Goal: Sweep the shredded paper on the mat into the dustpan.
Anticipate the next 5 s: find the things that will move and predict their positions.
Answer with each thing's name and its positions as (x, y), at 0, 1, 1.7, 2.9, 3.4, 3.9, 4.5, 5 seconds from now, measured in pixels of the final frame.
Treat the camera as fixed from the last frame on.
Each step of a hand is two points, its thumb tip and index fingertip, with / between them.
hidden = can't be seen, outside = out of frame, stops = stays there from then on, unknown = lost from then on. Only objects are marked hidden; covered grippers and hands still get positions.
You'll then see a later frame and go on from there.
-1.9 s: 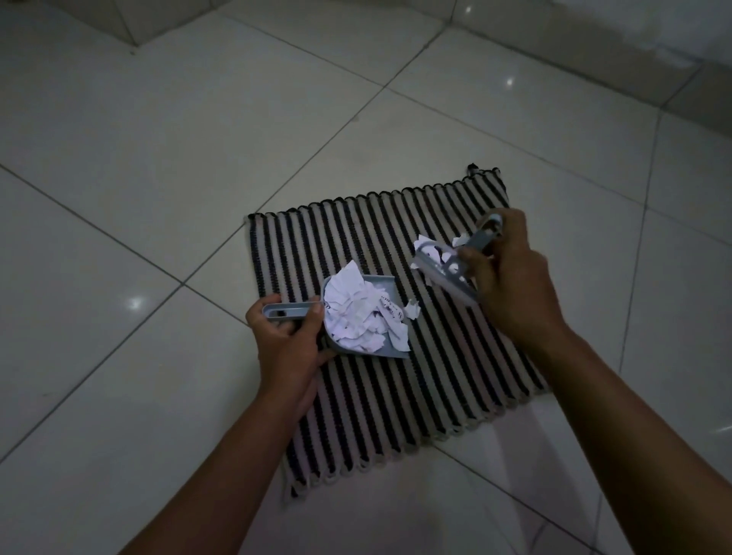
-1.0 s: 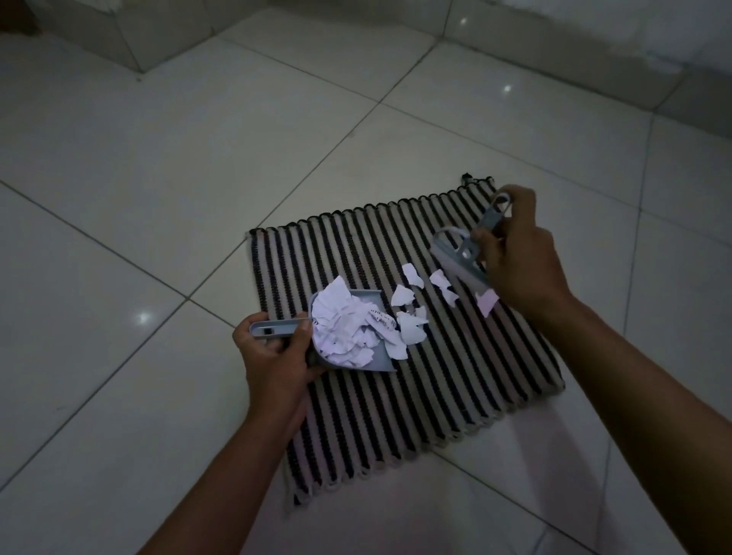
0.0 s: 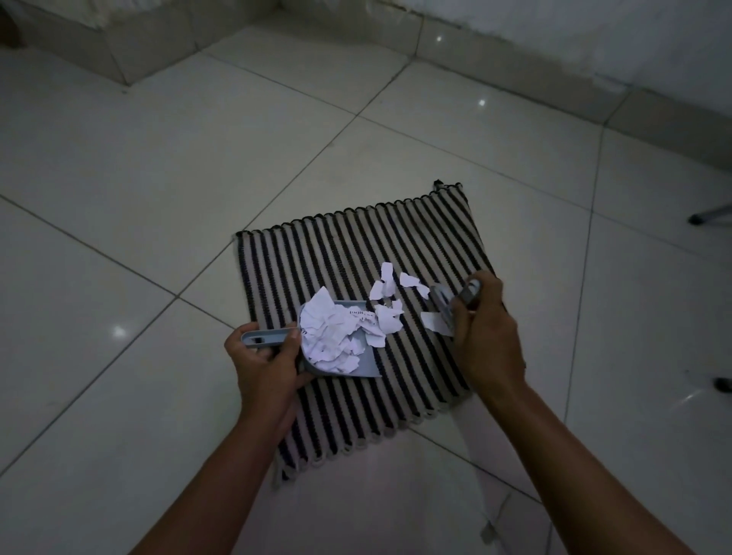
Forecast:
small grey-blue dustpan: (332, 339) (323, 346) (326, 336) (329, 320) (326, 324) (323, 329) (329, 340) (328, 346)
small grey-blue hand brush: (453, 304) (389, 363) (386, 326) (397, 283) (443, 269) (423, 280) (408, 315) (403, 341)
pile of shredded white paper: (343, 330) (329, 342) (326, 329) (331, 313) (332, 317) (329, 322) (336, 336) (329, 344)
left hand: (299, 329)/(262, 323) (290, 341)/(252, 337) (293, 328)/(257, 325) (295, 314)/(261, 308) (295, 315)/(261, 307) (291, 319)/(257, 312) (297, 333)/(263, 325) (294, 338)/(259, 332)
right hand: (458, 294)/(464, 294) (392, 355)/(400, 343) (397, 310)/(407, 287) (402, 271)/(409, 260) (452, 251)/(464, 231) (431, 262)/(438, 244) (418, 302)/(423, 288) (411, 328)/(419, 316)

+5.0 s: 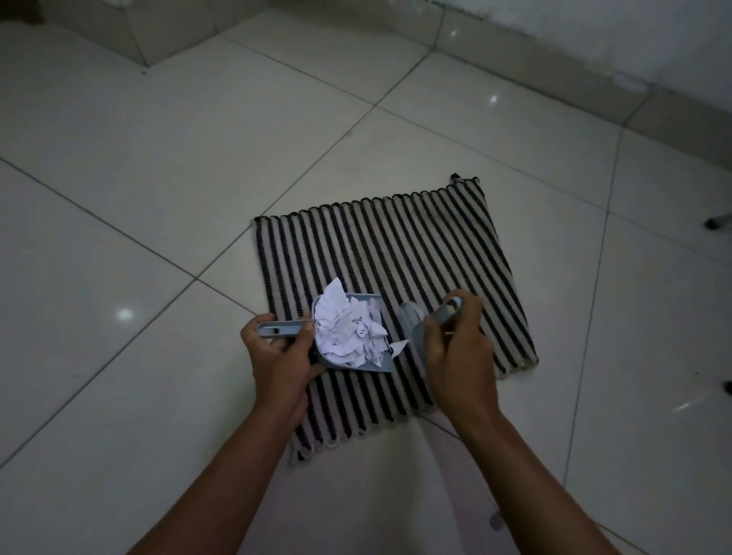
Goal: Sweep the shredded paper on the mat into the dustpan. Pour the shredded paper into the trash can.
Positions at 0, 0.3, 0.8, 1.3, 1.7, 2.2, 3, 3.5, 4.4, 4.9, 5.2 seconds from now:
small grey-blue dustpan: (345, 332) (344, 338) (340, 338) (340, 342) (340, 344) (337, 347) (335, 338) (332, 338) (338, 346) (387, 262) (558, 63)
small grey-blue hand brush: (423, 328) (402, 332) (388, 318) (404, 323) (380, 322) (362, 309) (398, 336) (396, 311) (387, 338) (479, 235) outside
pile of shredded white paper: (350, 328) (346, 335) (342, 335) (343, 340) (332, 340) (332, 347) (340, 341) (340, 339) (341, 343) (395, 260) (572, 57)
left hand: (313, 322)/(279, 315) (310, 331)/(277, 325) (307, 331)/(274, 326) (309, 337)/(273, 330) (307, 337)/(272, 332) (303, 333)/(270, 327) (300, 329)/(266, 322) (298, 330)/(264, 323) (303, 342)/(269, 333) (340, 256)/(290, 236) (453, 19)/outside
right hand: (431, 316)/(440, 304) (421, 317)/(438, 304) (392, 303)/(395, 300) (417, 307)/(431, 292) (410, 301)/(429, 286) (388, 288)/(407, 280) (408, 313)/(423, 296) (402, 299)/(408, 291) (401, 321)/(416, 307) (519, 192)/(553, 167) unknown

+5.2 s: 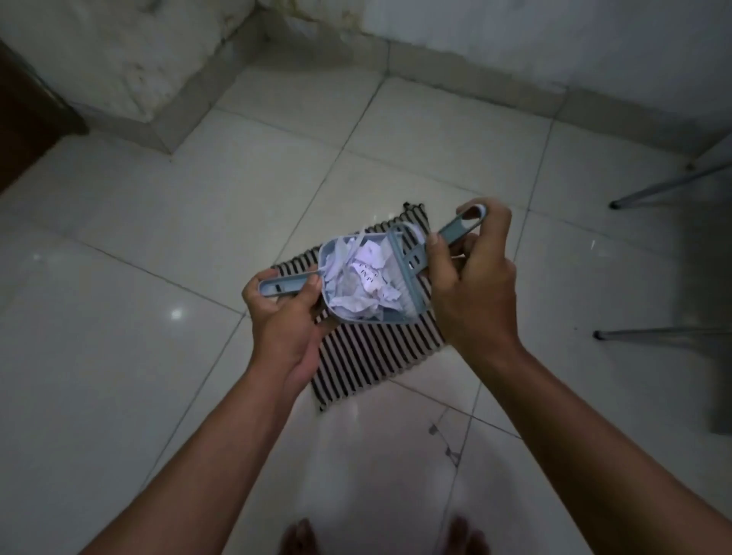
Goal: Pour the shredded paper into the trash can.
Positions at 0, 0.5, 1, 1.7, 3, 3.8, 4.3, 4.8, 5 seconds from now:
small grey-blue dustpan: (358, 279) hidden hidden hidden outside outside outside outside hidden
small grey-blue hand brush: (416, 261) hidden hidden hidden outside outside outside outside hidden
pile of shredded white paper: (363, 276) (491, 202) outside hidden outside outside outside stops

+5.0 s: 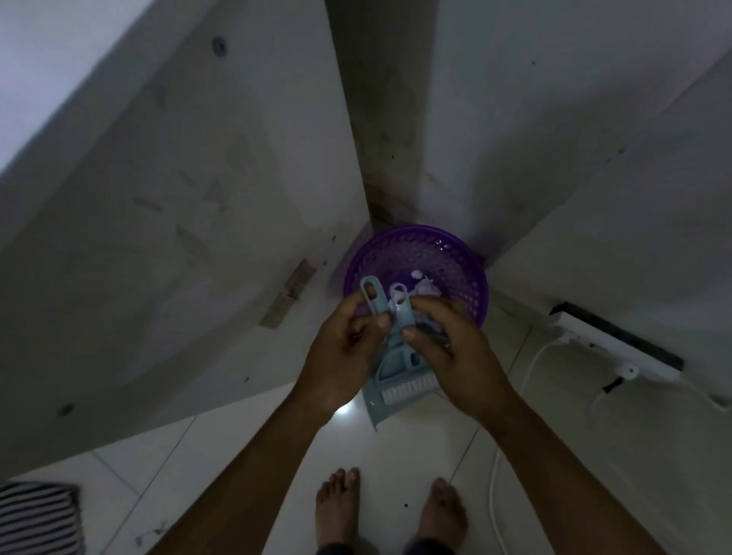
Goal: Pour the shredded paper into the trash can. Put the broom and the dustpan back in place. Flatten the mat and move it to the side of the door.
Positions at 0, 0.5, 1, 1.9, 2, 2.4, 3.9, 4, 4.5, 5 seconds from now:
small grey-blue dustpan: (391, 366) (379, 438) (317, 520) (324, 459) (320, 447) (329, 413) (317, 391) stops
small grey-blue hand brush: (404, 359) (375, 418) (313, 497) (321, 453) (318, 440) (328, 408) (316, 390) stops
left hand: (387, 314)/(387, 289) (377, 414)/(372, 325) (332, 468)/(306, 374) (329, 429)/(303, 399) (323, 420)/(299, 391) (324, 387)/(312, 383) (288, 405)/(280, 387) (277, 410)/(268, 391) outside unknown
right hand: (406, 330)/(398, 306) (367, 360)/(370, 374) (311, 433)/(312, 436) (325, 425)/(317, 402) (335, 417)/(327, 398) (347, 392)/(346, 378) (346, 378)/(340, 368) (347, 374)/(340, 374) (280, 520)/(280, 465) unknown

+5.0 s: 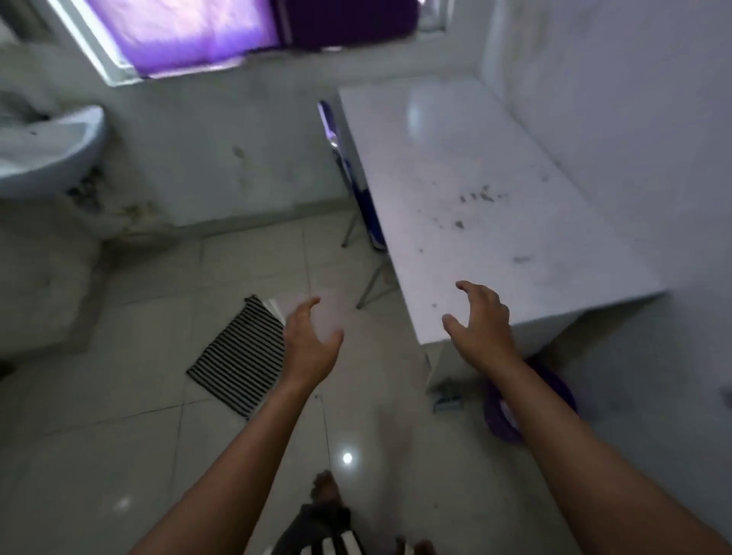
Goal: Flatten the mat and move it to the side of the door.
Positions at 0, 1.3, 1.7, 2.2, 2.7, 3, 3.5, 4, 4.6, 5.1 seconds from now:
black and white striped mat: (244, 356) (244, 356) (244, 356) (248, 354) (234, 383) (233, 397) (220, 397) (216, 408) (171, 427) (107, 439)
left hand: (342, 329)/(318, 301) (132, 295)/(107, 311) (211, 350)/(197, 362) (249, 372)/(236, 377) (253, 392)/(235, 402) (254, 398)/(237, 410) (241, 424)/(227, 440) (237, 416)/(221, 440) (198, 429)/(174, 462) (135, 439)/(109, 471)
right hand: (447, 316)/(458, 284) (184, 229)/(172, 211) (236, 297)/(230, 286) (265, 330)/(269, 317) (240, 358)/(232, 353) (249, 370)/(246, 361) (241, 343)/(239, 338) (243, 379)/(234, 372) (203, 406)/(189, 390) (142, 416)/(127, 401)

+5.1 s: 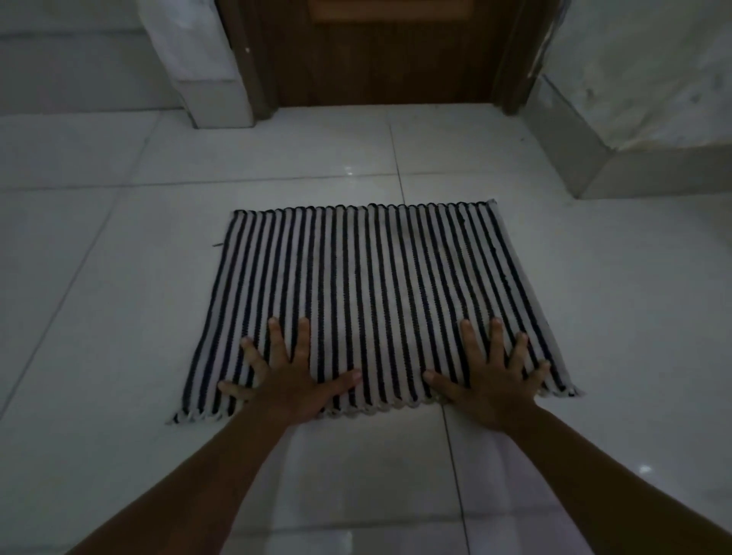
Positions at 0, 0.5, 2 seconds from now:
black and white striped mat: (371, 303) (374, 166) (379, 150)
left hand: (363, 374)/(301, 320) (369, 212)/(326, 184) (368, 235)/(344, 214)
right hand: (427, 374)/(470, 318) (416, 210)/(447, 182) (425, 243)/(444, 214)

